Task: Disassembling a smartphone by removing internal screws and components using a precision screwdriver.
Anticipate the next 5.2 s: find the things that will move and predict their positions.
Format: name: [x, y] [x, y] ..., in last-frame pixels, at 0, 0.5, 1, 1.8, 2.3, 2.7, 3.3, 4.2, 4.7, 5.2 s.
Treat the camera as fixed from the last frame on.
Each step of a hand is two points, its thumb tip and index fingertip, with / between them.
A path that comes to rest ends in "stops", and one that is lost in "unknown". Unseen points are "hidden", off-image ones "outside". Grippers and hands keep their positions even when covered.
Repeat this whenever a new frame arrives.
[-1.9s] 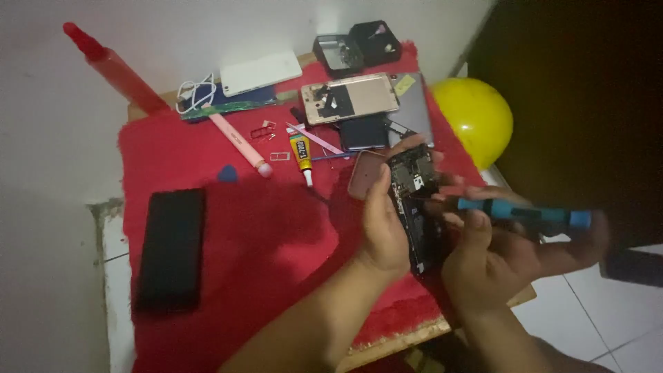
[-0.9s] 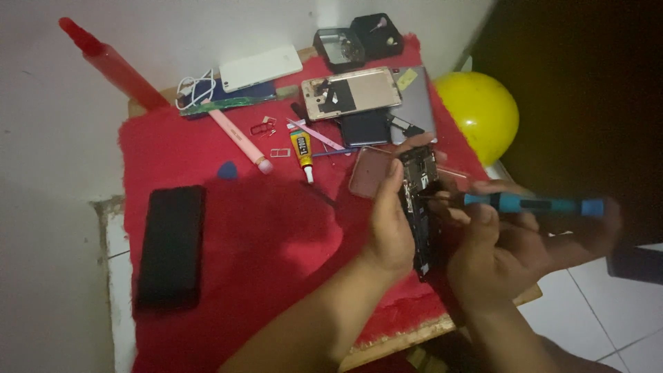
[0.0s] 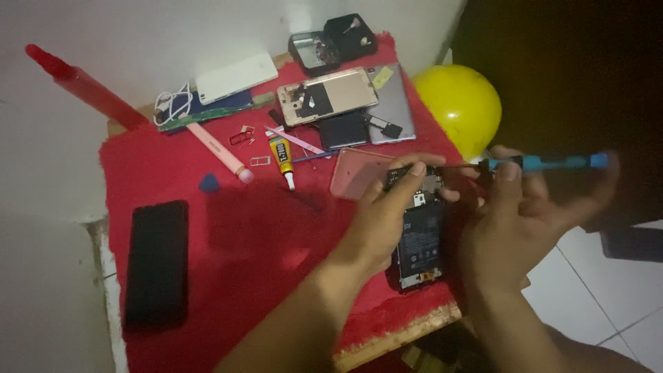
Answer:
opened smartphone with exposed battery: [418, 227] [420, 229] [417, 230] [419, 232] [420, 232] [420, 232] [418, 234] [418, 234] [413, 240] [411, 242]
blue precision screwdriver: [528, 164] [526, 163] [524, 168] [528, 168] [532, 170] [515, 184] [511, 190] [502, 190] [504, 189] [497, 191]
left hand: [422, 166]/[439, 163] [423, 166]/[433, 172] [419, 169]/[424, 172] [412, 169]/[430, 171] [382, 158]/[442, 169] [388, 162]/[440, 168] [393, 164]/[440, 173] [391, 164]/[440, 169] [378, 168]/[438, 176] [382, 168]/[432, 182]
right hand: [508, 163]/[604, 161] [503, 162]/[602, 156] [501, 167]/[605, 164] [504, 170]/[612, 167] [507, 172]/[613, 172] [492, 179]/[551, 175] [475, 191]/[467, 188] [489, 188]/[574, 189] [495, 204]/[533, 181] [507, 188]/[520, 213]

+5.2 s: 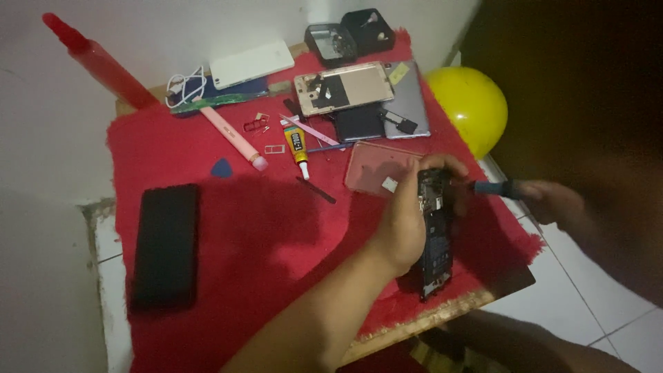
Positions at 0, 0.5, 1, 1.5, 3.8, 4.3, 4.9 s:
opened smartphone with exposed battery: [436, 232] [431, 231] [429, 231] [432, 234] [413, 213] [341, 160] [373, 181]
blue precision screwdriver: [513, 190] [505, 185] [506, 175] [503, 180] hidden [548, 191] [536, 171]
left hand: [411, 159]/[461, 175] [406, 158]/[454, 173] [399, 158]/[452, 173] [404, 160]/[452, 173] [394, 157]/[441, 132] [315, 115]/[319, 78] [357, 134]/[368, 118]
right hand: [524, 187]/[535, 212] [510, 186]/[546, 221] [517, 195]/[512, 164] [495, 174]/[545, 223] unknown

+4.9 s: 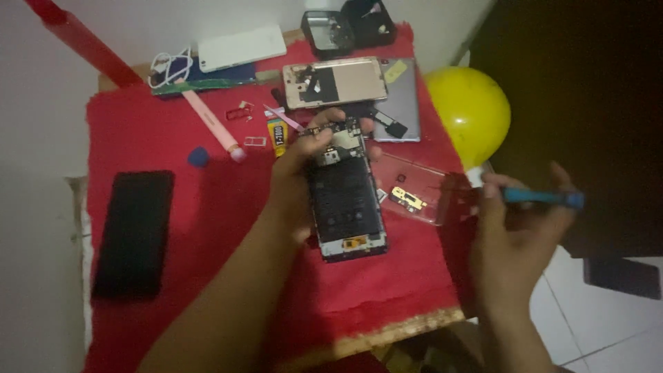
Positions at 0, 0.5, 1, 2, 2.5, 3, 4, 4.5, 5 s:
opened smartphone with exposed battery: [345, 191] [346, 200] [350, 213] [396, 256] [400, 256] stops
blue precision screwdriver: [523, 195] [506, 197] [510, 200] [528, 211] [524, 211] [534, 217] [543, 219] stops
left hand: [330, 139]/[345, 121] [323, 135]/[344, 138] [347, 139]/[372, 140] [430, 186]/[444, 210] [430, 185]/[439, 203] [430, 185]/[441, 197] [429, 186]/[442, 200] [426, 184]/[436, 199] [427, 186]/[443, 197]
right hand: [495, 186]/[560, 167] [479, 193]/[561, 166] [479, 192]/[567, 170] [507, 197]/[602, 197] [500, 197]/[596, 195] [510, 205]/[633, 215] [518, 214]/[633, 237] stops

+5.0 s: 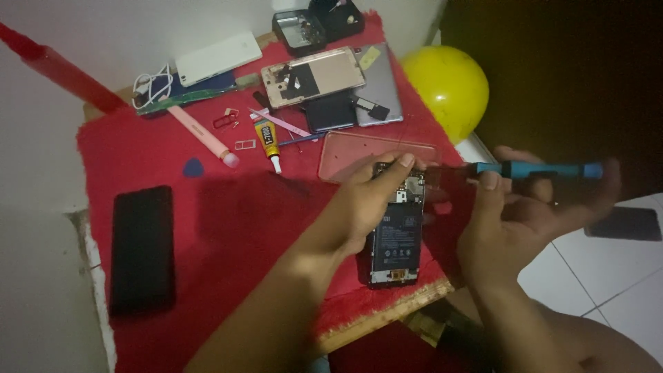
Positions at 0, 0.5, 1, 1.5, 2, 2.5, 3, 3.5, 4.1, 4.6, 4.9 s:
opened smartphone with exposed battery: [397, 225] [397, 225] [398, 225] [399, 226] [404, 207] stops
blue precision screwdriver: [520, 170] [516, 170] [508, 170] [506, 170] [556, 183] [542, 200] [544, 199] [542, 191] [534, 187] [529, 184] [527, 183]
left hand: [409, 156]/[426, 164] [412, 156]/[420, 168] [415, 154]/[425, 170] [410, 145]/[437, 171] [366, 126]/[428, 132] [359, 127]/[420, 130] [363, 129]/[422, 134] [365, 133]/[427, 133] [370, 141]/[436, 137] stops
right hand: [496, 171]/[605, 170] [481, 171]/[599, 170] [476, 170]/[586, 167] [473, 171]/[585, 167] [528, 180]/[635, 202] [512, 195]/[625, 236] [509, 197]/[622, 240] [511, 194]/[628, 238] [501, 176]/[613, 214] [497, 175]/[609, 212] [494, 173]/[603, 208]

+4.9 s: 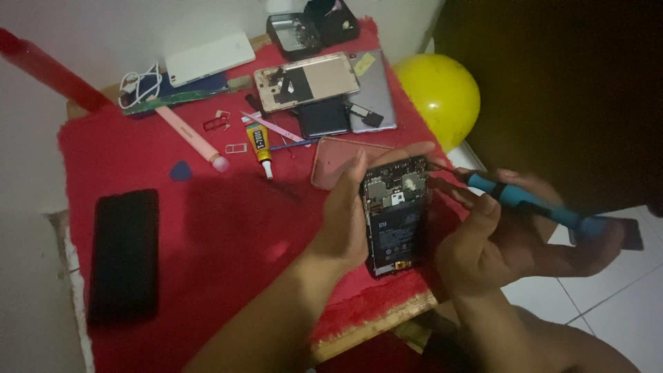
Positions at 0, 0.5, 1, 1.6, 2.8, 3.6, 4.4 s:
opened smartphone with exposed battery: [396, 217] [393, 215] [389, 218] [387, 215] [388, 231] [376, 220] [360, 217]
blue precision screwdriver: [520, 198] [501, 189] [496, 169] [477, 161] [601, 157] [491, 180] [469, 169]
left hand: [361, 148]/[431, 148] [357, 143]/[430, 143] [344, 147]/[390, 143] [344, 147]/[355, 141] [341, 143]/[436, 156] [339, 135]/[417, 152] [314, 136]/[386, 145]
right hand: [486, 186]/[595, 227] [496, 196]/[580, 217] [490, 183]/[516, 159] [465, 166]/[509, 174] [586, 162]/[599, 144] [505, 182]/[500, 158] [464, 188]/[465, 167]

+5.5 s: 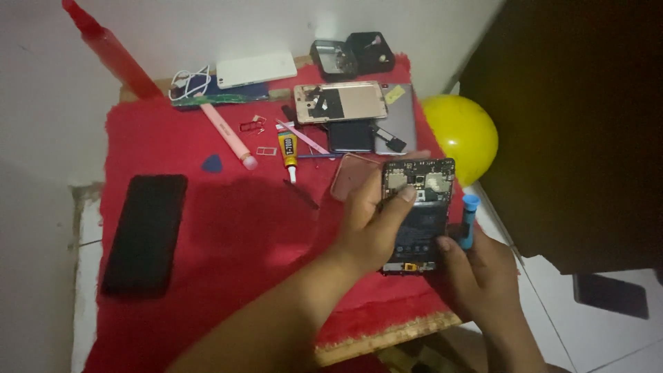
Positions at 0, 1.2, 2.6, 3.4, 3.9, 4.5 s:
opened smartphone with exposed battery: [414, 217] [419, 217] [297, 131] [316, 149] [343, 159] [386, 232]
blue precision screwdriver: [466, 236] [469, 231] [578, 240] [445, 167] [433, 172] [528, 204]
left hand: [412, 191]/[425, 158] [412, 223]/[410, 141] [278, 116]/[263, 77] [287, 115]/[301, 93] [331, 103]/[311, 85] [405, 181]/[403, 174]
right hand: [445, 241]/[442, 215] [449, 237]/[439, 226] [543, 218]/[530, 224] [424, 181]/[484, 150] [415, 188]/[465, 160] [495, 204]/[459, 190]

